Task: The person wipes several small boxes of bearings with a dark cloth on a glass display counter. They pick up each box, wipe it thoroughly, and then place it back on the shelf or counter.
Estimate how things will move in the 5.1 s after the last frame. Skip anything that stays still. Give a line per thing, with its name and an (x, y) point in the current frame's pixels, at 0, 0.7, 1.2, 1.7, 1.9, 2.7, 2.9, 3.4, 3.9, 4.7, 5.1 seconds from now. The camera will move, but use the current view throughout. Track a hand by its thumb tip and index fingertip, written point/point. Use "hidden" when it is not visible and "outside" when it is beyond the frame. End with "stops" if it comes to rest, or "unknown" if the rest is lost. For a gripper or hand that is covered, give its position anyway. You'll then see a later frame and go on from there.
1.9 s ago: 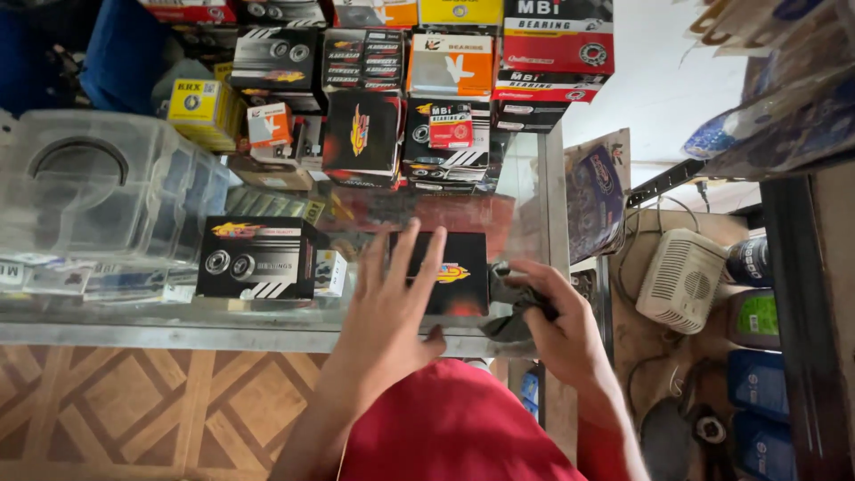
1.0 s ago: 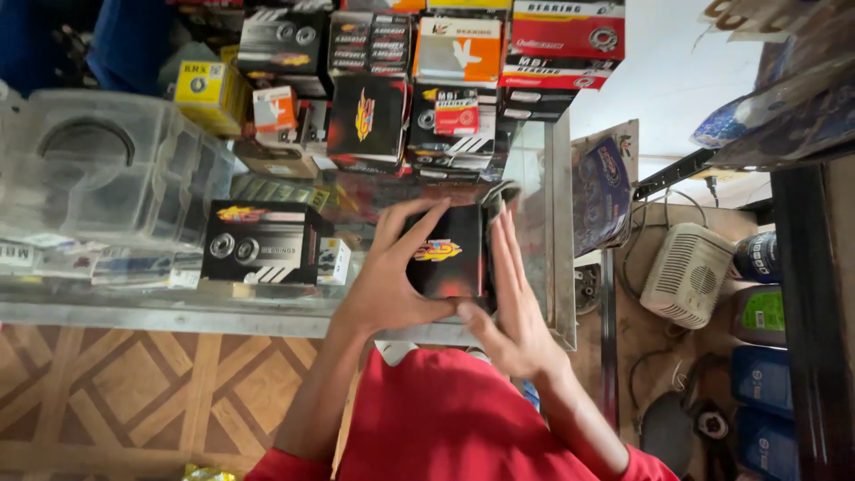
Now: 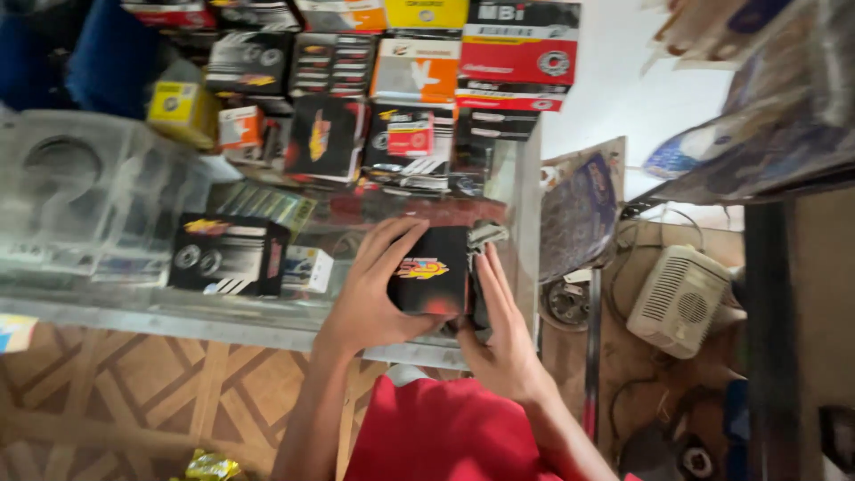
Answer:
black box with flame logo: (429, 271) (407, 281) (412, 301) (358, 306) (363, 308) (369, 302) (361, 309) (363, 313) (373, 333) (392, 324) (378, 321)
dark cloth: (481, 261) (472, 267) (460, 339) (411, 305) (422, 276) (439, 337) (434, 320) (435, 327) (413, 329) (371, 333) (432, 279)
left hand: (447, 311)/(427, 225) (428, 329)/(414, 232) (381, 365)/(362, 245) (371, 373)/(356, 246) (373, 377)/(366, 249) (385, 354)/(339, 256) (377, 356)/(343, 274) (372, 362)/(339, 286) (382, 387)/(340, 265) (365, 362)/(298, 256) (380, 370)/(349, 258)
right hand: (465, 330)/(475, 256) (409, 361)/(466, 275) (393, 347)/(486, 294) (378, 388)/(415, 313) (396, 327)/(434, 261) (446, 335)/(447, 305) (444, 336)/(433, 295) (441, 354)/(436, 311) (377, 374)/(390, 281) (329, 406)/(295, 346) (461, 362)/(417, 302)

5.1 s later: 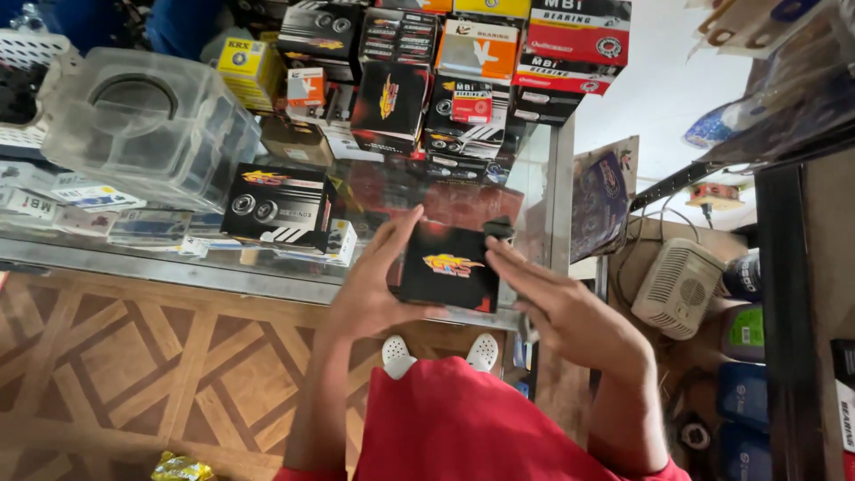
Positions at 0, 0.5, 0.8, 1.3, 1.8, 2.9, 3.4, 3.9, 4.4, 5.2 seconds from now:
black box with flame logo: (449, 267) (441, 272) (441, 272) (441, 272) (441, 272) (436, 275) (446, 288) (458, 285) (436, 272) (437, 264)
dark cloth: (500, 231) (571, 162) (536, 91) (551, 65) (583, 235) (504, 288) (501, 264) (514, 252) (508, 249) (498, 243)
left hand: (444, 317)/(421, 211) (437, 238)/(434, 180) (401, 92)/(390, 78) (388, 34)/(374, 25) (296, 234)/(277, 242) (464, 321)/(415, 243) (456, 338)/(422, 257) (474, 340)/(432, 254) (460, 322)/(408, 244) (486, 303)/(410, 241)
right hand: (521, 310)/(487, 249) (546, 170)/(543, 179) (519, 102)/(518, 104) (526, 9)/(549, 31) (581, 221)/(580, 204) (511, 284)/(501, 264) (523, 329)/(479, 249) (545, 303)/(499, 238) (557, 304)/(452, 278) (519, 316)/(516, 230)

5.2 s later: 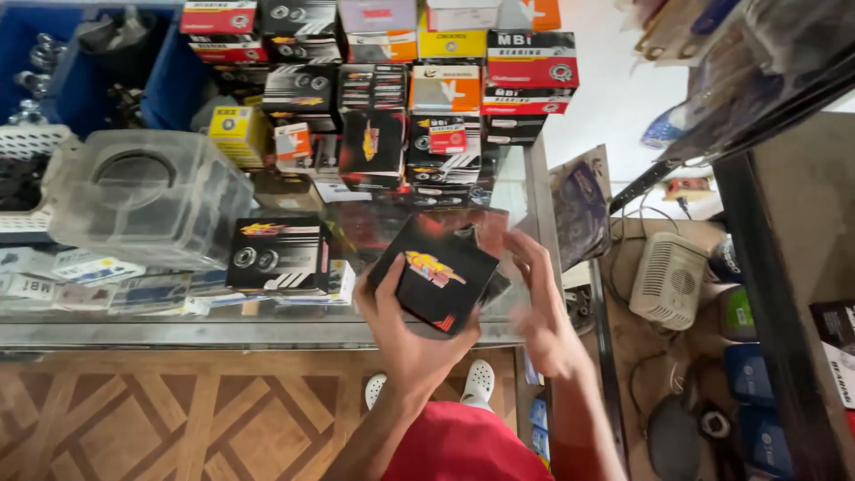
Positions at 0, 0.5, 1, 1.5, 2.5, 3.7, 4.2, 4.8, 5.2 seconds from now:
black box with flame logo: (433, 273) (545, 200) (523, 169) (523, 155) (515, 157) stops
black box with bearing picture and white stripes: (278, 255) (278, 255) (278, 255) (278, 255) (278, 255) (286, 248) (355, 253) (353, 248) (370, 260)
dark cloth: (492, 274) (492, 274) (492, 274) (492, 274) (410, 262) (365, 282) (249, 260) (219, 273) (198, 273)
left hand: (485, 306)/(406, 255) (548, 264)/(530, 198) (526, 237)/(508, 185) (531, 240)/(502, 185) (270, 305)/(167, 308) (321, 279)/(213, 272) (389, 296)/(298, 269) (360, 302)/(287, 217) (351, 313)/(275, 225)
right hand: (516, 311)/(504, 233) (556, 245)/(584, 169) (545, 203)/(560, 147) (546, 187)/(558, 143) (450, 289)/(435, 261) (441, 276)/(431, 245) (352, 266)/(333, 233) (319, 305)/(325, 238) (287, 324)/(306, 249)

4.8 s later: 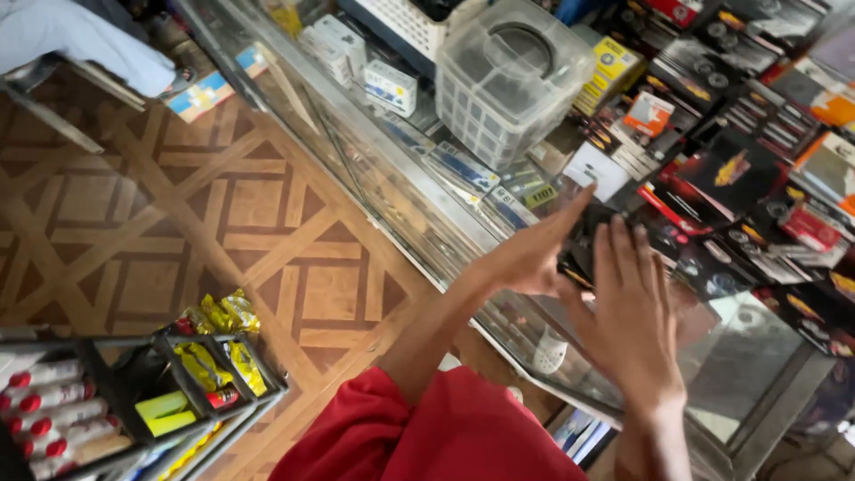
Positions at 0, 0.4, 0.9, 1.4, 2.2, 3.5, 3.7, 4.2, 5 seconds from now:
black box with bearing picture and white stripes: (588, 247) (601, 273) (587, 263) (594, 285) (617, 280) (622, 288) (616, 281) (633, 314) (646, 336)
dark cloth: (615, 220) (597, 220) (625, 234) (671, 308) (680, 327) (709, 372) (726, 393) (807, 358) (770, 435)
left hand: (570, 300)/(586, 185) (564, 305)/(581, 186) (566, 308)/(573, 184) (588, 329)/(615, 239) (646, 310)/(627, 245) (615, 346)/(688, 250) (618, 336)/(668, 244) (659, 369)/(738, 304) (628, 332)/(746, 350)
right hand: (561, 282)/(612, 231) (534, 277)/(592, 228) (538, 279)/(612, 238) (663, 343)/(676, 310) (605, 343)/(711, 312) (696, 404)/(739, 352) (740, 419)/(765, 370) (787, 421)/(800, 348) (790, 429)/(793, 394)

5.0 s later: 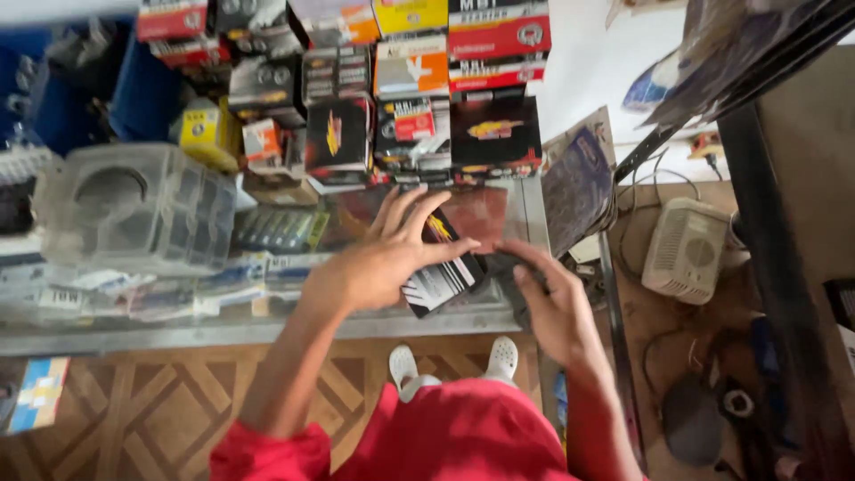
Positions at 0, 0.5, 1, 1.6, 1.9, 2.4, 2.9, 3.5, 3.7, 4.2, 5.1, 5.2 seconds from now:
black box with bearing picture and white stripes: (438, 265) (424, 254) (416, 259) (411, 259) (401, 258) (401, 264) (396, 250) (410, 270) (411, 265) (346, 262) (341, 263) (353, 264)
dark cloth: (512, 281) (525, 262) (469, 275) (450, 248) (438, 260) (430, 291) (453, 256) (466, 257) (445, 248) (366, 199) hidden hidden
left hand: (390, 293)/(461, 233) (435, 307)/(381, 206) (418, 323)/(391, 202) (414, 313)/(397, 210) (407, 314)/(383, 212) (409, 314)/(387, 212) (365, 298)/(393, 191) (420, 316)/(405, 215) (421, 308)/(409, 219) (367, 308)/(342, 215) (347, 324)/(325, 231) (362, 317)/(325, 236)
right hand: (515, 267)/(499, 240) (561, 241)/(553, 219) (477, 297)/(474, 226) (463, 274)/(455, 223) (455, 305)/(437, 251) (452, 326)/(434, 272) (476, 253)/(446, 217) (484, 275)/(468, 234) (441, 289)/(436, 228) (355, 303)/(357, 226) (333, 334)/(399, 223) (357, 318)/(408, 216)

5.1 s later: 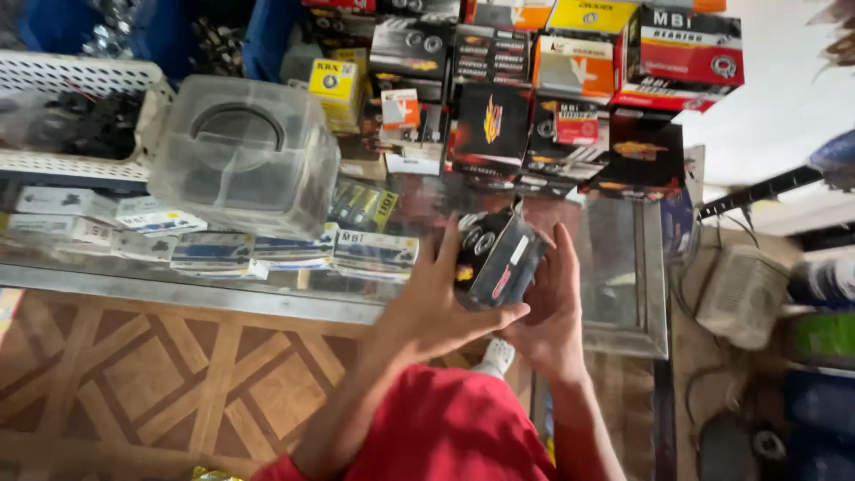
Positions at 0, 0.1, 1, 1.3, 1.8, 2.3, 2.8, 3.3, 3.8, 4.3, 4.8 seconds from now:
black box with bearing picture and white stripes: (497, 259) (500, 262) (453, 284) (451, 290) (442, 301) (510, 287) (574, 266) (537, 267) (504, 283) (490, 282) (461, 271)
dark cloth: hidden hidden (509, 232) (500, 251) (489, 251) (557, 259) (615, 229) (603, 215) (569, 232) (577, 240) (590, 227)
left hand: (520, 326)/(473, 221) (525, 320)/(466, 226) (429, 330)/(456, 234) (435, 328)/(457, 241) (430, 345)/(443, 246) (507, 353)/(522, 249) (603, 317)/(542, 213) (547, 286)/(524, 216) (501, 321)/(476, 248) (496, 321)/(463, 251) (450, 310)/(452, 286)
right hand: (476, 332)/(559, 229) (489, 317)/(564, 223) (530, 296)/(506, 238) (511, 348)/(501, 267) (493, 293)/(476, 243) (536, 303)/(554, 227) (544, 305)/(621, 233) (630, 287)/(596, 217) (571, 311)/(564, 238) (562, 343)/(571, 247) (569, 347)/(574, 250)

